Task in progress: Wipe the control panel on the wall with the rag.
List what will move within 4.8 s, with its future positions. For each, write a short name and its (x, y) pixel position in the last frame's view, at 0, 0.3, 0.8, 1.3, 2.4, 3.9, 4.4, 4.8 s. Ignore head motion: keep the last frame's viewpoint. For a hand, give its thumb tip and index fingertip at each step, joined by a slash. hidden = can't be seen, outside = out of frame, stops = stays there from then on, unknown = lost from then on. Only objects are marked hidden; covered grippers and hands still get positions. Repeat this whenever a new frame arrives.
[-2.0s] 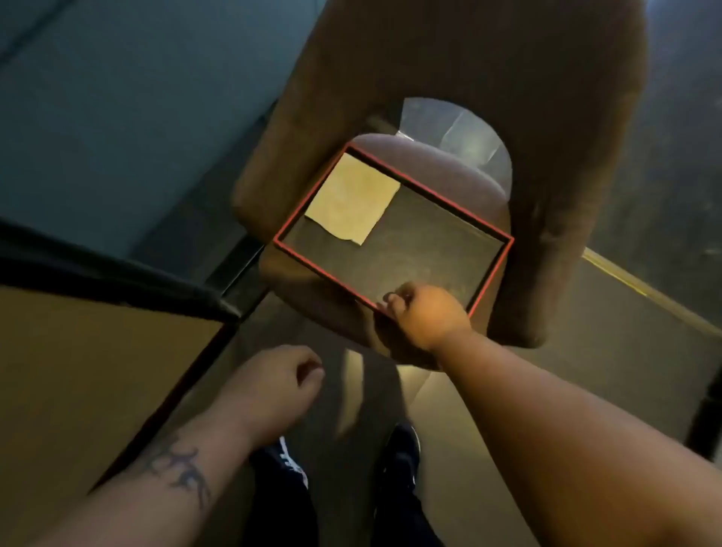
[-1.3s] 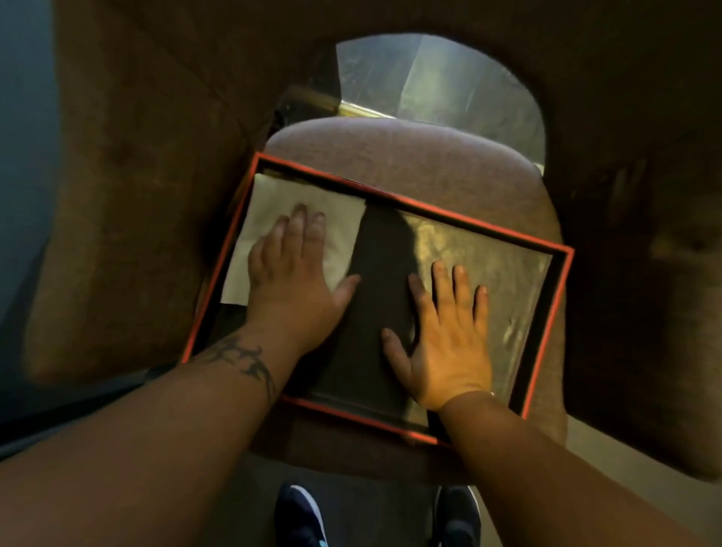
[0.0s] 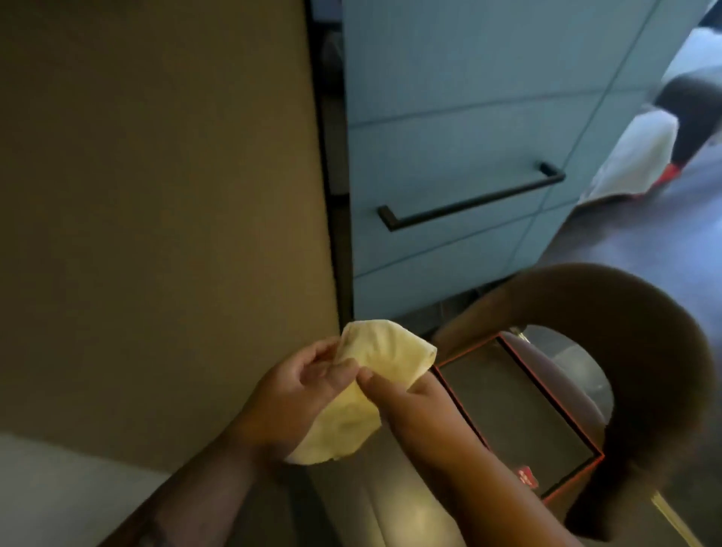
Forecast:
pale cleaning rag: (363, 386) (75, 364) outside outside outside outside outside outside
left hand: (360, 365)/(348, 335) (136, 346)/(155, 306) outside outside outside outside outside outside
right hand: (365, 372)/(360, 363) (86, 310)/(174, 289) outside outside outside outside outside outside

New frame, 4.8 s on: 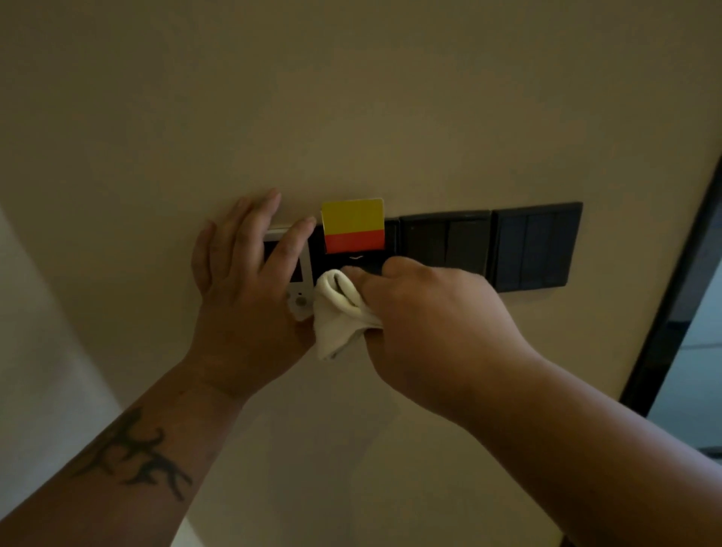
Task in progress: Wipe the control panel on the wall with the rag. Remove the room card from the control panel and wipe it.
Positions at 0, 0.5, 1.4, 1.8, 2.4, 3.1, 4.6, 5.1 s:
pale cleaning rag: (340, 312) (341, 245) (364, 278) (362, 273) (361, 325) (409, 321) (397, 272) (368, 301)
red and yellow room card: (353, 226) (353, 226) (353, 226) (353, 226) (353, 226) (353, 226) (268, 208) (258, 229)
left hand: (332, 283)/(295, 219) (334, 285)/(296, 222) (329, 295)/(294, 222) (330, 292)/(296, 221) (343, 297)/(299, 220) (338, 298)/(299, 221) (207, 151)/(234, 151) (194, 184)/(218, 178)
right hand: (356, 313)/(330, 261) (370, 267)/(377, 261) (371, 300)/(380, 279) (365, 283)/(376, 285) (369, 338)/(371, 320) (419, 334)/(422, 316) (395, 194)/(413, 213) (336, 219)/(341, 220)

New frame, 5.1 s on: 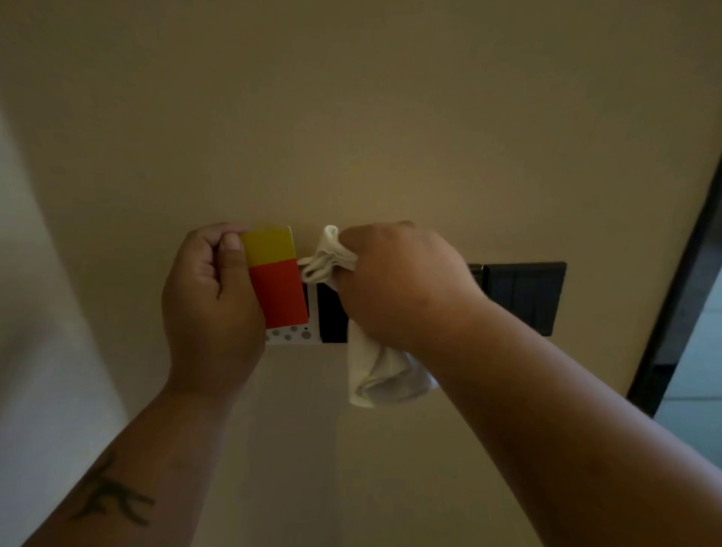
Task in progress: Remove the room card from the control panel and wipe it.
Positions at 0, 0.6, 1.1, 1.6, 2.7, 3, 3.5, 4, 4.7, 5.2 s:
pale cleaning rag: (367, 344) (356, 339) (367, 306) (356, 330) (392, 400) (389, 410) (361, 402) (375, 412) (363, 408) (387, 403)
red and yellow room card: (275, 276) (277, 275) (288, 276) (301, 283) (332, 427) (302, 385) stops
left hand: (224, 234)/(244, 229) (225, 232)/(248, 229) (239, 231)/(259, 228) (256, 238)/(277, 234) (370, 358)/(400, 337) (313, 320)/(345, 312) (313, 315)/(335, 313) (309, 314)/(331, 314) (311, 320)/(334, 313) (306, 316)/(326, 312)
right hand: (344, 268)/(347, 270) (362, 349)/(359, 341) (377, 308)/(390, 313) (362, 337)/(374, 343) (352, 354)/(374, 308) (374, 319)/(366, 307) (359, 301)/(357, 303) (359, 301)/(365, 305) (353, 303)/(359, 309) (374, 308)/(381, 301)

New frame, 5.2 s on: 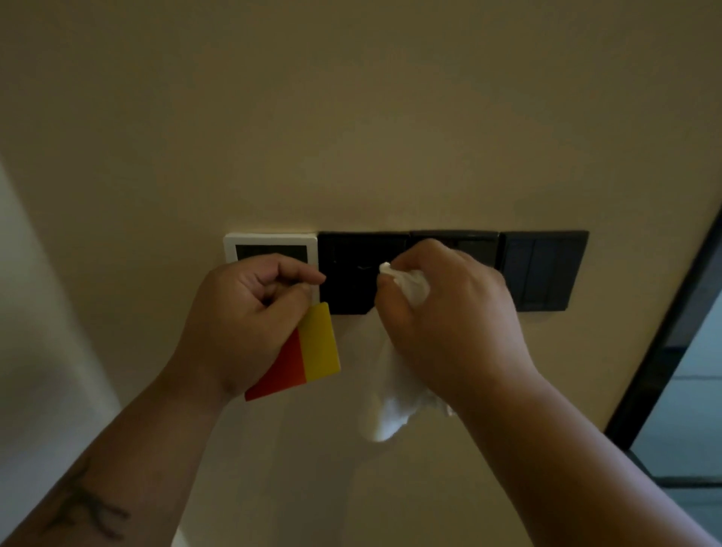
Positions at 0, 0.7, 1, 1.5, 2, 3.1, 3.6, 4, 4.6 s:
pale cleaning rag: (395, 378) (367, 372) (366, 358) (363, 376) (379, 367) (375, 380) (380, 381) (428, 417) (403, 438)
red and yellow room card: (301, 355) (288, 367) (300, 360) (294, 331) (280, 266) (287, 273) (288, 272) (305, 253) (371, 221)
left hand: (307, 284)/(329, 280) (292, 294)/(315, 290) (304, 290)/(328, 287) (285, 241)/(300, 267) (247, 192)/(260, 204) (252, 198)/(261, 210) (268, 215)/(267, 207) (266, 225)/(285, 181) (339, 211)/(347, 204)
right hand: (382, 275)/(390, 269) (375, 273)/(380, 275) (370, 258)/(370, 260) (341, 259)/(339, 259) (377, 274)/(375, 273) (363, 271)/(368, 277) (364, 269)/(370, 274) (396, 309)/(402, 309) (368, 388)/(403, 317)

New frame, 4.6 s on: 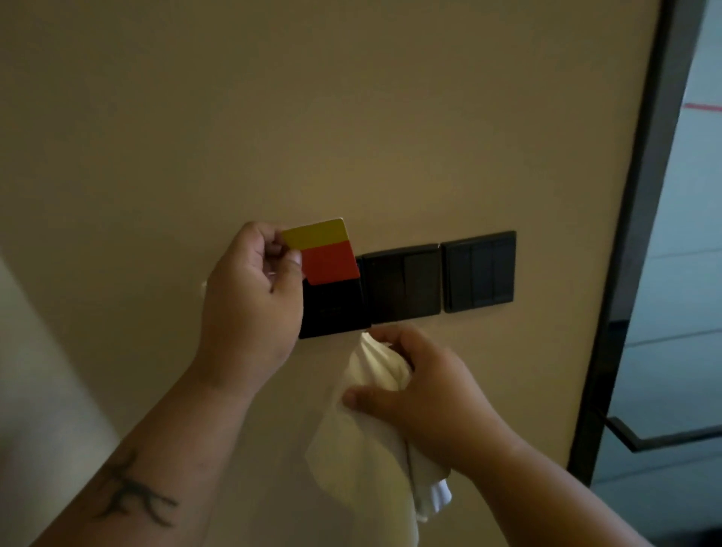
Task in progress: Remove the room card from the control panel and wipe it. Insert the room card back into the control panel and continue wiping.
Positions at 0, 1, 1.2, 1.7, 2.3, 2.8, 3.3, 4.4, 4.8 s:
pale cleaning rag: (372, 434) (363, 375) (349, 344) (349, 307) (306, 330) (334, 364) (359, 349) (354, 323) (305, 319)
left hand: (293, 250)/(298, 243) (327, 340)/(337, 283) (343, 343)/(327, 349) (321, 383)/(325, 357) (297, 402)/(314, 388) (295, 410)/(313, 396) (312, 392)/(327, 386) (259, 257)/(247, 221) (255, 254)/(246, 219)
right hand: (338, 396)/(361, 330) (383, 365)/(391, 359) (344, 369)/(368, 359) (345, 320)/(349, 284) (308, 353)/(299, 318) (330, 371)/(312, 336) (354, 359)/(354, 332) (349, 330)/(352, 300) (301, 332)/(296, 297)

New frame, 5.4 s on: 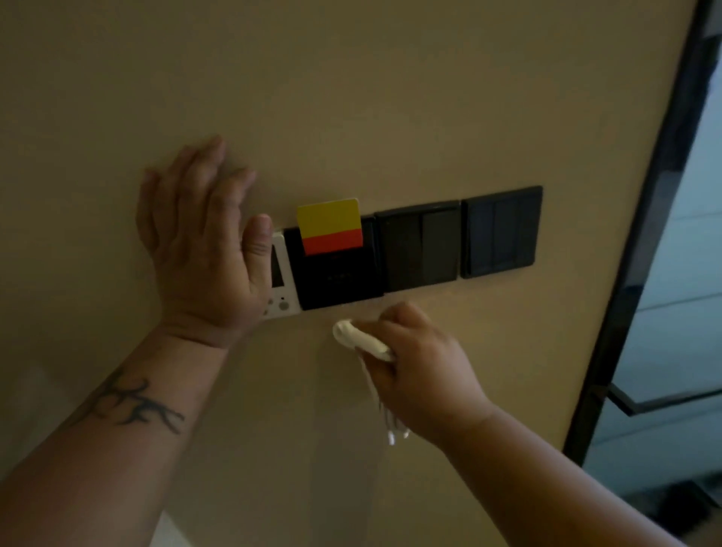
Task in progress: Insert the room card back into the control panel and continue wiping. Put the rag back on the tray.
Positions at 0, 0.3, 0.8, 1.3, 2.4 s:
pale cleaning rag: (364, 343) (424, 347) outside outside outside
left hand: (254, 210)/(240, 173) (280, 211)/(252, 171) outside/(665, 519) outside outside
right hand: (361, 350)/(352, 319) (398, 355)/(406, 332) (704, 526)/(703, 482) outside outside

